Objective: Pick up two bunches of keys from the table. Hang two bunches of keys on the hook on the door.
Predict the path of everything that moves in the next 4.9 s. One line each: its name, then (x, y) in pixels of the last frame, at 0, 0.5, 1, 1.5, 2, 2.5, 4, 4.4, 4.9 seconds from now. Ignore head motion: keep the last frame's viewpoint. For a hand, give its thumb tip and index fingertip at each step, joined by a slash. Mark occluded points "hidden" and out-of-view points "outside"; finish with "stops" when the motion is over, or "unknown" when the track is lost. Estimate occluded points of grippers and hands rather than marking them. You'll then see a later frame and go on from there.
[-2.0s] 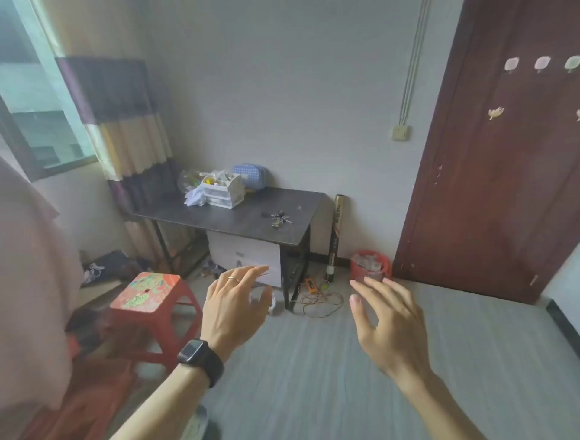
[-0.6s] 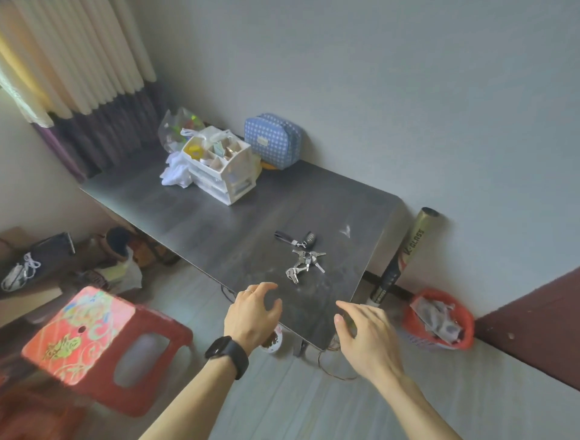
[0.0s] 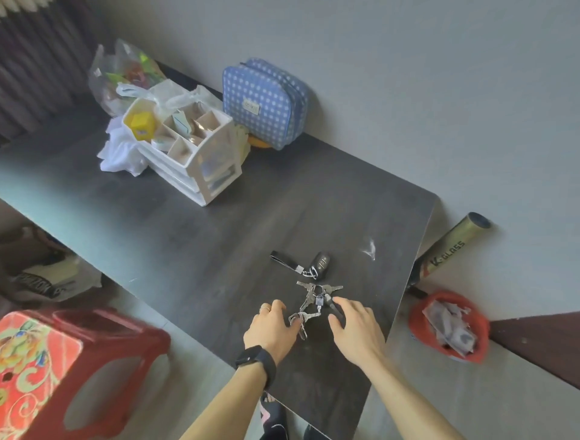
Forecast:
small bunch of keys on a ring: (302, 320) (302, 327) (296, 307) (420, 282) outside outside hidden hidden hidden
larger bunch of keys with a black-headed key: (321, 296) (315, 297) (349, 310) (524, 334) outside hidden hidden hidden hidden
left hand: (299, 315)/(285, 311) (298, 323)/(296, 327) (306, 307)/(302, 312) (433, 267)/(425, 274) outside outside unknown
right hand: (332, 314)/(334, 298) (318, 305)/(318, 303) (353, 313)/(348, 314) (518, 334)/(517, 334) outside unknown

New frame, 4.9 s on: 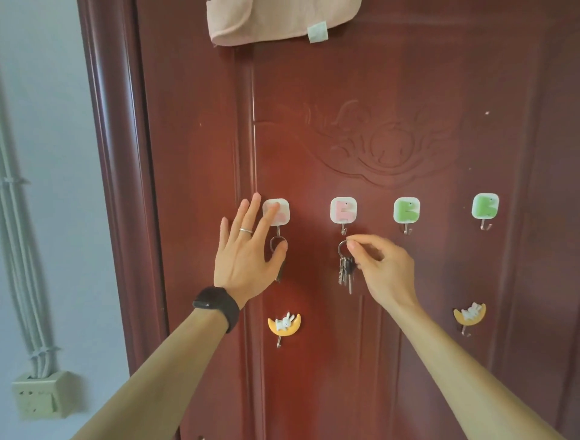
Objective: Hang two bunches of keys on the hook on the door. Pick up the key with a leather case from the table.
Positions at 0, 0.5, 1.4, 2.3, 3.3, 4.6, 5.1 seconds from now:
larger bunch of keys with a black-headed key: (346, 267) (342, 250) stops
left hand: (280, 240)/(272, 204) (284, 244)/(272, 204) (161, 404)/(151, 362) unknown
right hand: (352, 243)/(345, 240) (355, 230)/(348, 226) (236, 388)/(232, 375) unknown

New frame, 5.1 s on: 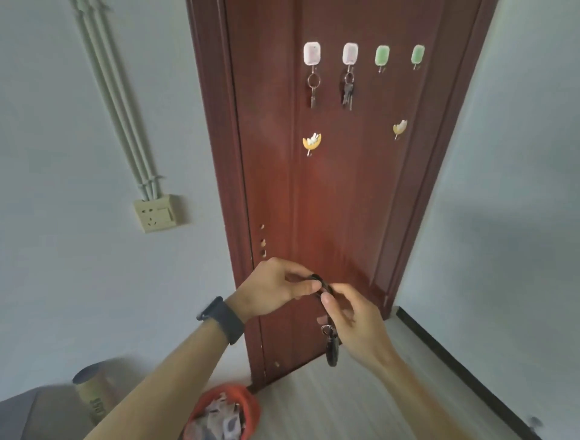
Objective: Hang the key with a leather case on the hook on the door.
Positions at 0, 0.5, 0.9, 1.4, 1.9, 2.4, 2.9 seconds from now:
black leather-cased key with strap: (330, 328) (398, 223) (400, 162) (404, 108) (389, 98) (384, 105) (378, 108)
left hand: (320, 283)/(322, 284) (379, 198)/(380, 202) (388, 134)/(389, 143) (387, 80)/(383, 66) (371, 83)/(369, 51) stops
right hand: (326, 296)/(321, 288) (394, 201)/(389, 200) (398, 143)/(394, 145) (402, 86)/(398, 90) (391, 70)/(385, 74) (384, 84)/(386, 80) (379, 101)/(380, 91)

